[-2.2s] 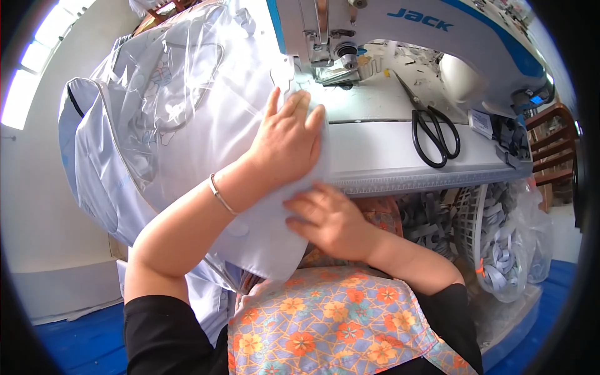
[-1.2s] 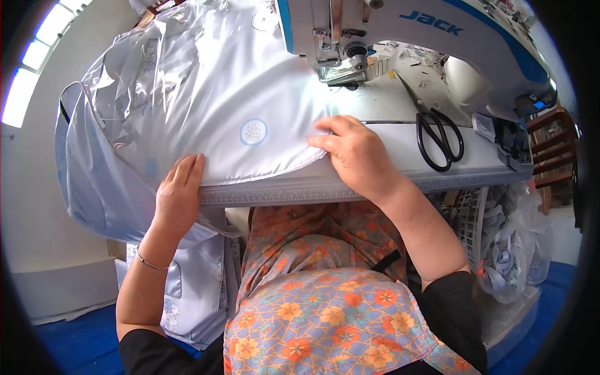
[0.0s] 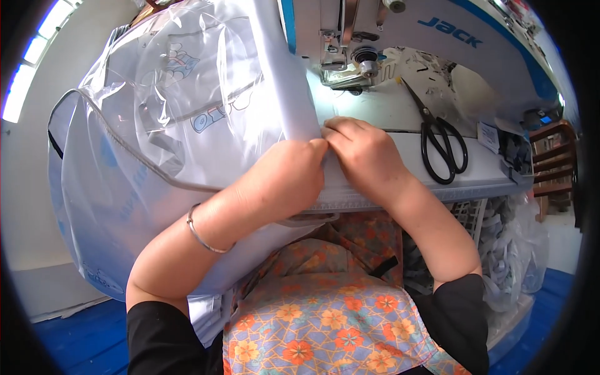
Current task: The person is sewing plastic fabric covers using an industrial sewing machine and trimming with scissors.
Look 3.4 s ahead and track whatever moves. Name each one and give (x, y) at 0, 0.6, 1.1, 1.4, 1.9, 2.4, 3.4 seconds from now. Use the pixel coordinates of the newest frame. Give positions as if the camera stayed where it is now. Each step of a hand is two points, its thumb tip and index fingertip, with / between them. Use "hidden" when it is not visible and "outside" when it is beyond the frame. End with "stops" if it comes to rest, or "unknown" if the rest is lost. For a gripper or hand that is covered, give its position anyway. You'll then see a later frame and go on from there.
large pale printed fabric cover with clear plastic panel: (187, 127) (178, 141) (170, 205) (191, 200) (181, 188) (199, 143) (266, 156)
left hand: (312, 167)/(311, 166) (125, 255)/(116, 251) (148, 77)/(164, 67) (125, 186)/(126, 180) (318, 158)/(322, 116) (319, 127)/(316, 106) (396, 180)/(398, 160)
right hand: (340, 144)/(326, 129) (303, 153)/(295, 146) (204, 244)/(191, 239) (303, 292)/(289, 290) (313, 259)/(303, 254) (323, 213)/(312, 206) (438, 188)/(444, 180)

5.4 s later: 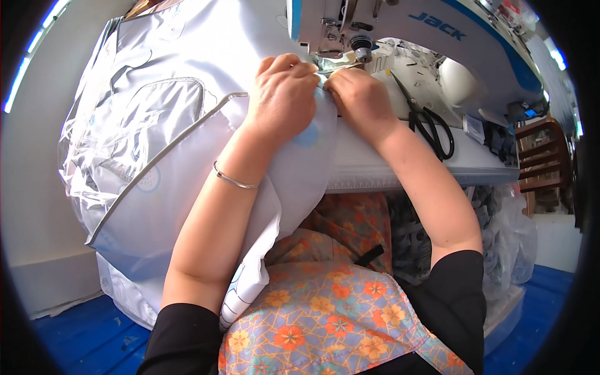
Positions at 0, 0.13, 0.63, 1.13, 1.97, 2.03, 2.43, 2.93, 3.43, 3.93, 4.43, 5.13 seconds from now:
large pale printed fabric cover with clear plastic panel: (187, 141) (190, 140) (195, 139) (196, 130) (196, 160) (192, 162) (163, 168) (158, 129) (202, 89) (173, 148) (181, 202) (183, 116)
short grey strap with black buckle: (307, 69) (301, 71) (283, 76) (285, 70) (291, 63) (291, 63) (291, 63) (291, 63) hidden hidden hidden hidden
left hand: (304, 87)/(313, 82) (307, 95)/(314, 88) (308, 99)/(316, 86) (309, 93)/(315, 75) (147, 276)/(129, 273) (166, 278)/(148, 272) (157, 245)/(150, 232) (68, 69)/(62, 72) (193, 13)/(196, 23) (141, 114)/(167, 71) (270, 168)/(276, 148) (301, 147)/(313, 117)
right hand: (334, 85)/(332, 83) (333, 89)/(330, 84) (337, 99)/(325, 87) (370, 55)/(372, 53) (305, 188)/(279, 167) (300, 195)/(273, 174) (285, 195)/(267, 192) (308, 186)/(301, 183) (314, 151)/(310, 146) (227, 163)/(208, 140) (302, 245)/(287, 238) (307, 186)/(296, 183)

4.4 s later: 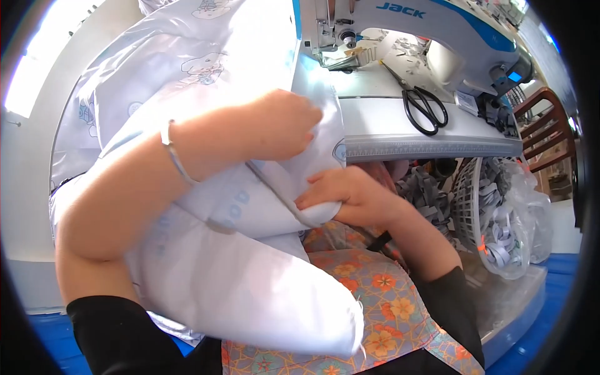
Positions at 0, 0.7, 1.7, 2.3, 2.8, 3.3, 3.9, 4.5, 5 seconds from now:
large pale printed fabric cover with clear plastic panel: (206, 178) (207, 108) (225, 138) (223, 115) (225, 117) (220, 107) (224, 111) (221, 95) (242, 107)
left hand: (284, 149)/(289, 135) (311, 132)/(320, 108) (293, 107)/(299, 110) (308, 119)/(313, 110) (325, 111)/(321, 96) (289, 110)/(294, 83) (312, 109)/(314, 79) (309, 99)/(310, 69) (276, 181)/(256, 164)
right hand: (317, 213)/(303, 206) (318, 163)/(308, 162) (329, 117)/(316, 108) (338, 102)/(323, 95) (340, 88)/(329, 86) (330, 89)/(323, 83) (336, 96)/(325, 91) (344, 92)/(331, 88) (339, 89)/(336, 88)

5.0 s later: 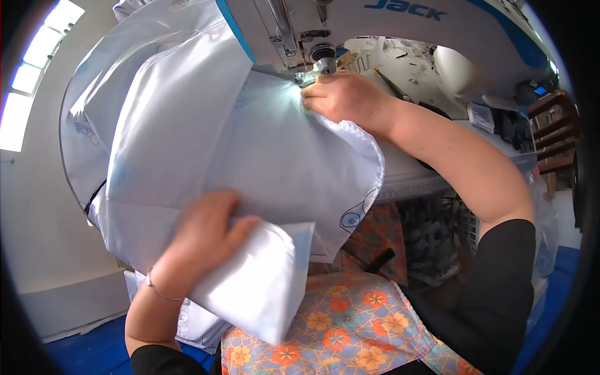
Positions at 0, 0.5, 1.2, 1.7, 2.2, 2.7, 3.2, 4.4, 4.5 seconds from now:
large pale printed fabric cover with clear plastic panel: (211, 145) (204, 153) (197, 159) (184, 125) (172, 120) (182, 136) (187, 144) (197, 171) (199, 174)
left hand: (254, 223)/(235, 202) (182, 136)/(192, 110) (263, 216)/(273, 186) (203, 178)/(221, 161) (206, 151)/(219, 134) (258, 197)/(263, 180) (212, 87)/(215, 90) (252, 110)/(248, 87) (259, 115)/(257, 87)
right hand: (324, 107)/(320, 106) (320, 127)/(304, 116) (322, 118)/(310, 106) (322, 124)/(307, 117) (312, 123)/(295, 114) (309, 124)/(295, 109) (305, 159)/(290, 147) (321, 243)/(308, 242) (321, 243)/(308, 241)

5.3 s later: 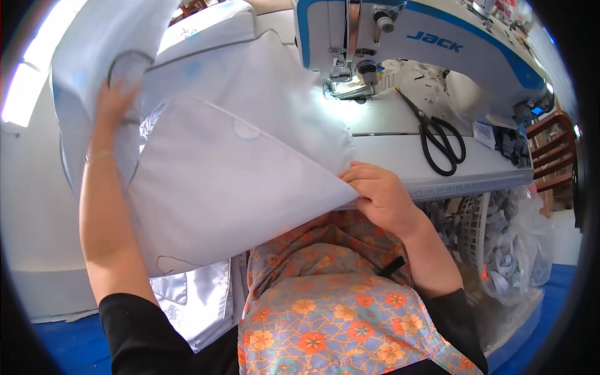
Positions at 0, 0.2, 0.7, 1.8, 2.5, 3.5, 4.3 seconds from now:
large pale printed fabric cover with clear plastic panel: (206, 141) (205, 140) (237, 148) (186, 70) stops
grey-trimmed fabric panel with puppy print: hidden hidden hidden hidden (297, 192) (253, 206) (252, 202)
left hand: (131, 88)/(127, 65) (144, 156)/(131, 148) (207, 114)/(212, 96) (251, 130)/(258, 119) (144, 142)/(147, 138) (344, 134)/(346, 109) (344, 131)/(346, 110)
right hand: (352, 198)/(339, 193) (344, 203)/(336, 196) (415, 260)/(418, 252) (434, 300)/(432, 296) (377, 207)/(398, 175) (363, 183)/(348, 174) (373, 178)/(357, 169)

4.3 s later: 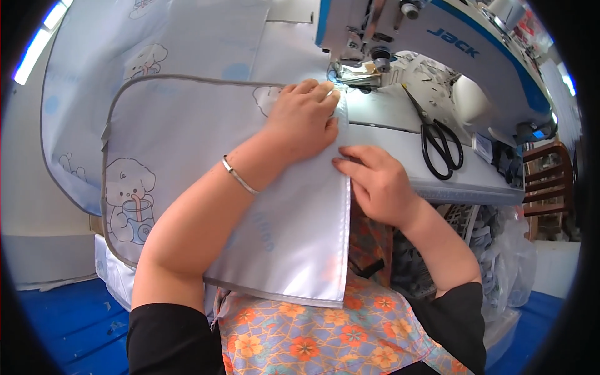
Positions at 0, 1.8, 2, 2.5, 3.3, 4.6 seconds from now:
large pale printed fabric cover with clear plastic panel: (155, 56) (155, 56) (155, 56) (155, 56) (180, 38) (168, 31)
grey-trimmed fabric panel with puppy print: (225, 187) (255, 161) (264, 167) (257, 164) (232, 154) (228, 156)
long grey webbing strap: hidden hidden hidden (355, 109) (228, 70) (240, 51)
left hand: (330, 117)/(335, 95) (304, 86)/(319, 70) (307, 92)/(320, 83) (296, 91)/(300, 94) (332, 102)/(337, 83) (91, 226)/(94, 210)
right hand: (359, 170)/(342, 159) (488, 214)/(489, 210) (500, 211)/(501, 213) (398, 127)/(398, 127) (347, 89)/(344, 84) (352, 130)/(338, 117)

